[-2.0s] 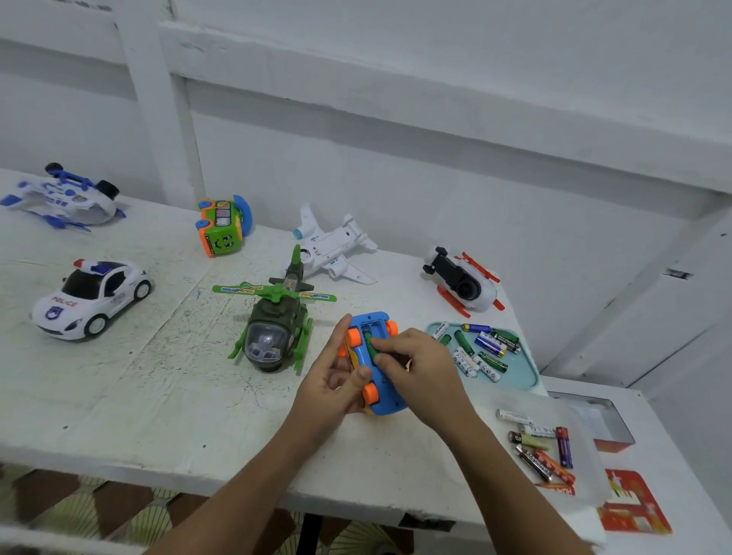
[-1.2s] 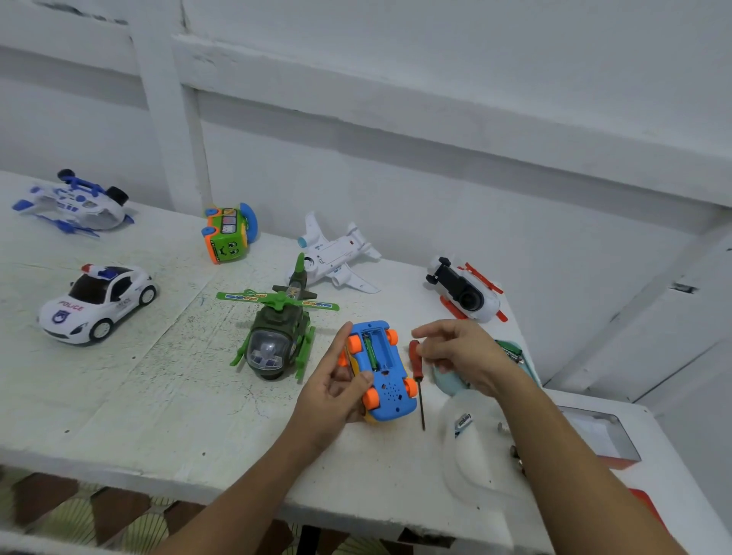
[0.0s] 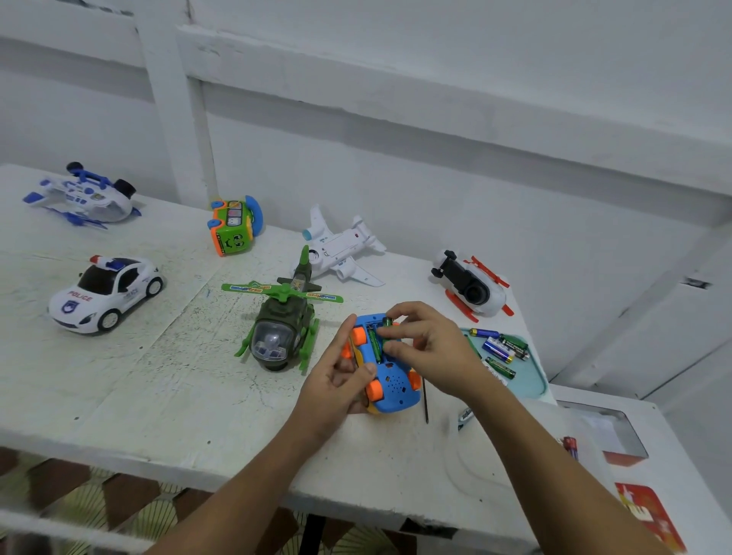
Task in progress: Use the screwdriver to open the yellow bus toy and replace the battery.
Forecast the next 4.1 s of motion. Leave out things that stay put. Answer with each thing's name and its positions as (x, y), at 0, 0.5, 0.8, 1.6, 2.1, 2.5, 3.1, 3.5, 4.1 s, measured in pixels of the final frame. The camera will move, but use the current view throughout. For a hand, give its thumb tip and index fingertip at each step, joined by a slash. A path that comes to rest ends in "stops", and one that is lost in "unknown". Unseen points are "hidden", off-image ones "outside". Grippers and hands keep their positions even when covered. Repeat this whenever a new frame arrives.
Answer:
yellow bus toy with blue base: (383, 364) (383, 364) (383, 363) (361, 379) stops
yellow battery cover: hidden hidden hidden (396, 363) (389, 364) (390, 331) (357, 360) stops
green AA battery: (375, 346) (374, 344) (374, 344) (349, 359) (345, 361) (346, 362) hidden hidden hidden
green AA battery: (385, 333) (383, 341) (383, 341) (358, 355) (356, 358) (357, 358) hidden hidden hidden
left hand: (372, 364)/(357, 315) (372, 366)/(358, 316) (370, 367)/(357, 318) (351, 384)/(330, 332) (346, 387)/(325, 335) stops
right hand: (386, 342)/(373, 329) (386, 342)/(380, 320) (385, 342)/(377, 324) (401, 353)/(390, 335) (393, 378)/(386, 364) (390, 352)/(390, 328) (353, 372)/(353, 342) (353, 368)/(354, 340) (371, 359)/(353, 346)

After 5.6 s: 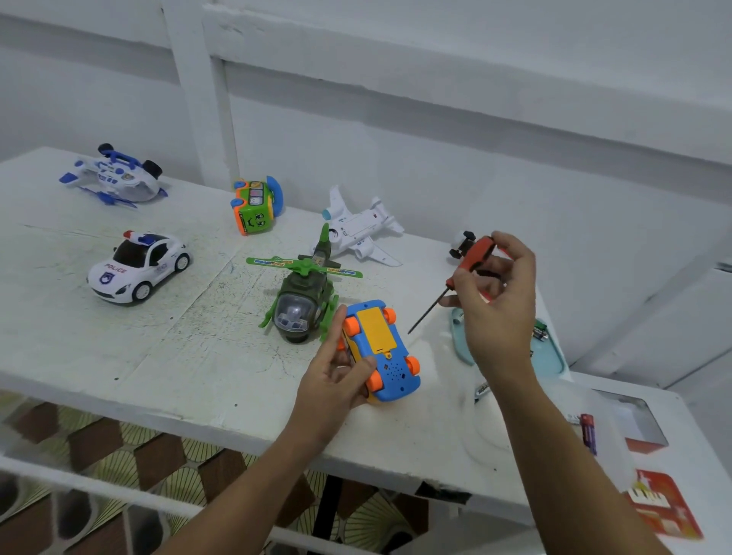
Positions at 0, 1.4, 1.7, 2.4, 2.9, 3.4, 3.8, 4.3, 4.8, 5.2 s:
yellow bus toy with blue base: (380, 350) (380, 351) (379, 350) (379, 350) (378, 350) (379, 351) (376, 351) (368, 352) (368, 355) (384, 335)
yellow battery cover: (376, 331) (376, 331) (375, 331) (375, 331) (375, 331) (375, 331) (370, 330) (359, 332) (359, 334) (372, 312)
red-handled screwdriver: (455, 279) (443, 334) (443, 332) (449, 332) (433, 340) (440, 340) (445, 308) (406, 352) (391, 378) (391, 378)
left hand: (370, 363)/(346, 308) (370, 358)/(348, 305) (370, 359)/(348, 306) (369, 359)/(346, 306) (368, 359)/(346, 306) (369, 358)/(346, 307) (365, 357)/(342, 307) (354, 357)/(347, 312) (370, 362)/(348, 316) (382, 339)/(355, 291)
right hand: (464, 269)/(491, 235) (426, 311)/(456, 301) (437, 318)/(452, 296) (421, 317)/(433, 285) (421, 319)/(434, 292) (414, 312)/(437, 277) (435, 307)/(480, 246) (409, 355)/(410, 314) (407, 349)/(414, 302) (412, 333)/(405, 340)

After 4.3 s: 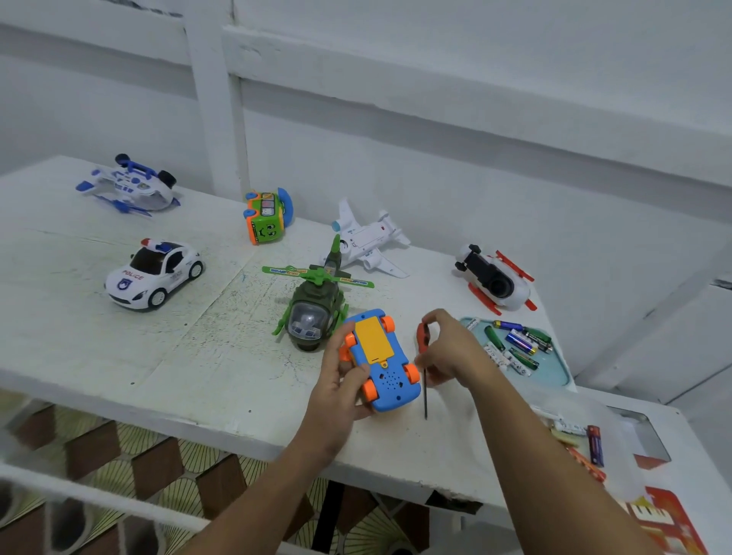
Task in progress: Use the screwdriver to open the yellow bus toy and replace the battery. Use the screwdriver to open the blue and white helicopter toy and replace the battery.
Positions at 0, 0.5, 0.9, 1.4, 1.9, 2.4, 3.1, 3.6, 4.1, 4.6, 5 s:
yellow bus toy with blue base: (380, 360) (380, 363) (395, 343) (398, 325) (353, 299) (221, 285) (5, 238) (18, 236) outside (12, 234) (12, 234)
yellow battery cover: (373, 341) (373, 343) (386, 322) (374, 310) hidden hidden hidden hidden hidden hidden hidden
red-handled screwdriver: (423, 359) (424, 388) stops
left hand: (366, 365)/(361, 321) (384, 370)/(362, 325) (396, 348)/(370, 300) (375, 334)/(376, 288) (331, 321)/(331, 285) (182, 314)/(202, 269) outside/(3, 222) outside/(21, 225) outside (45, 192)/(57, 194) (97, 174)/(108, 160)
right hand: (419, 364)/(419, 324) (417, 359)/(423, 312) (424, 343)/(417, 349) (418, 326)/(423, 329) (385, 299)/(382, 286) (237, 298)/(253, 267) outside/(15, 206) (9, 248)/(34, 214) outside/(23, 217) (105, 198)/(112, 206) (132, 179)/(161, 184)

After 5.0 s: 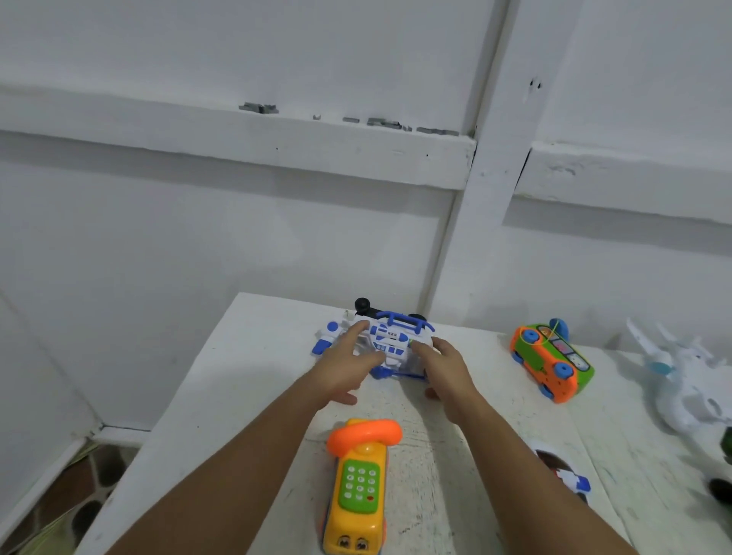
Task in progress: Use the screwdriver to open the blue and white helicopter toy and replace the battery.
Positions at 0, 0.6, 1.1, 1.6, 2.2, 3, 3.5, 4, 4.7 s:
blue and white helicopter toy: (383, 339) (382, 316) (426, 295) (725, 405) outside outside outside outside outside
left hand: (383, 349)/(369, 318) (387, 324)/(368, 300) (422, 319)/(406, 273) outside outside outside outside outside outside
right hand: (414, 343)/(425, 336) (394, 351)/(419, 331) (457, 346)/(488, 290) outside outside outside outside outside outside

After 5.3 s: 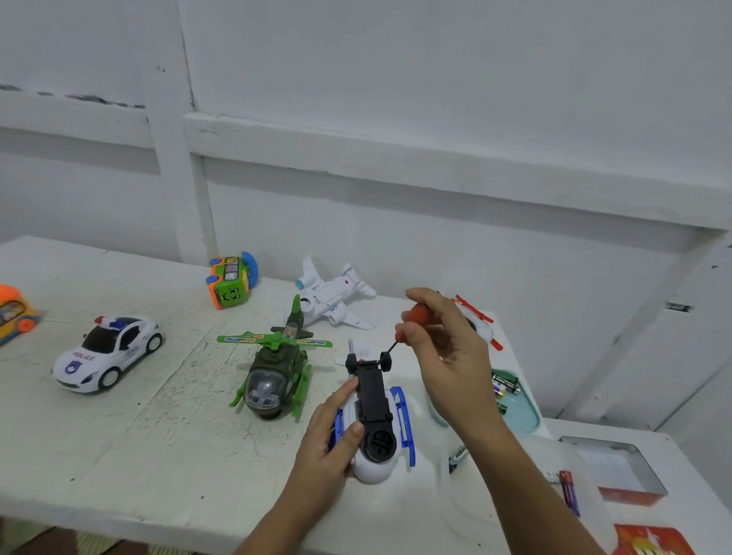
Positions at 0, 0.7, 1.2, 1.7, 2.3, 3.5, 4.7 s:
red-handled screwdriver: (408, 326) (400, 333) (401, 333) (416, 331) (409, 333) (430, 347) (580, 334)
blue and white helicopter toy: (373, 418) (372, 419) (373, 419) (373, 419) (371, 419) (373, 420) (485, 390)
white AA battery: hidden hidden hidden hidden hidden (376, 395) (495, 371)
white AA battery: hidden hidden hidden hidden hidden (366, 396) (485, 370)
left hand: (365, 421)/(358, 380) (363, 422)/(360, 380) (365, 421)/(355, 381) (363, 421)/(356, 380) (361, 422)/(357, 381) (356, 425)/(358, 383) (471, 402)/(478, 350)
right hand: (408, 323)/(403, 294) (400, 311)/(391, 289) (409, 311)/(401, 276) (400, 333)/(428, 275) (398, 337)/(421, 286) (405, 350)/(445, 305) (552, 336)/(621, 290)

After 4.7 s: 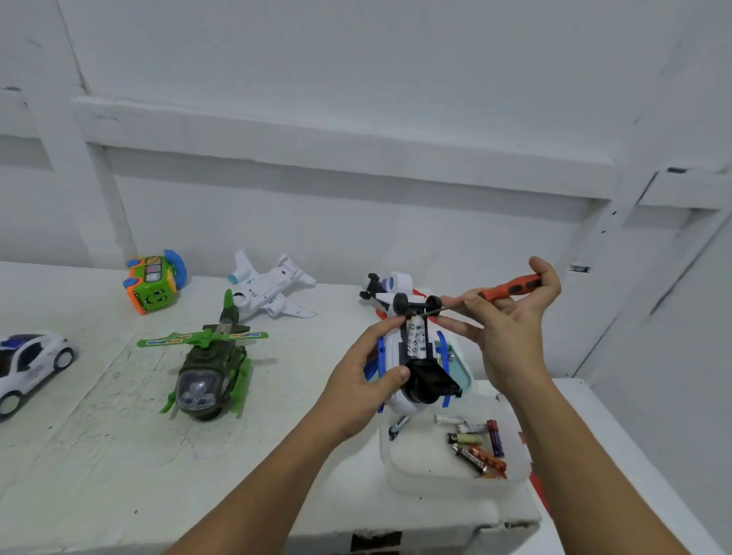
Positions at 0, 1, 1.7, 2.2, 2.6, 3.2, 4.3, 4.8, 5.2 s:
red-handled screwdriver: (486, 295) (530, 385) (547, 410) (542, 394) (539, 403) (516, 322) (525, 300) (490, 327) (516, 331)
blue and white helicopter toy: (413, 357) (435, 375) (443, 386) (443, 384) (444, 386) (445, 373) (442, 372) (442, 378) (433, 374)
white AA battery: (421, 339) (444, 359) (458, 378) (456, 377) hidden hidden hidden hidden hidden
white AA battery: (412, 339) (434, 360) hidden hidden hidden (440, 358) (452, 373) (455, 382) (484, 463)
left hand: (402, 370)/(404, 322) (430, 389)/(429, 338) (435, 398)/(441, 353) (436, 398)/(442, 354) (442, 405)/(451, 359) (432, 388)/(435, 335) (426, 384)/(432, 335) (427, 389)/(436, 340) (418, 385)/(427, 337)
right hand: (466, 300)/(518, 254) (515, 382)/(559, 366) (535, 400)/(586, 391) (523, 387)/(579, 368) (526, 398)/(583, 377) (504, 322)/(533, 303) (514, 302)/(527, 254) (467, 327)/(493, 292) (503, 326)/(533, 285)

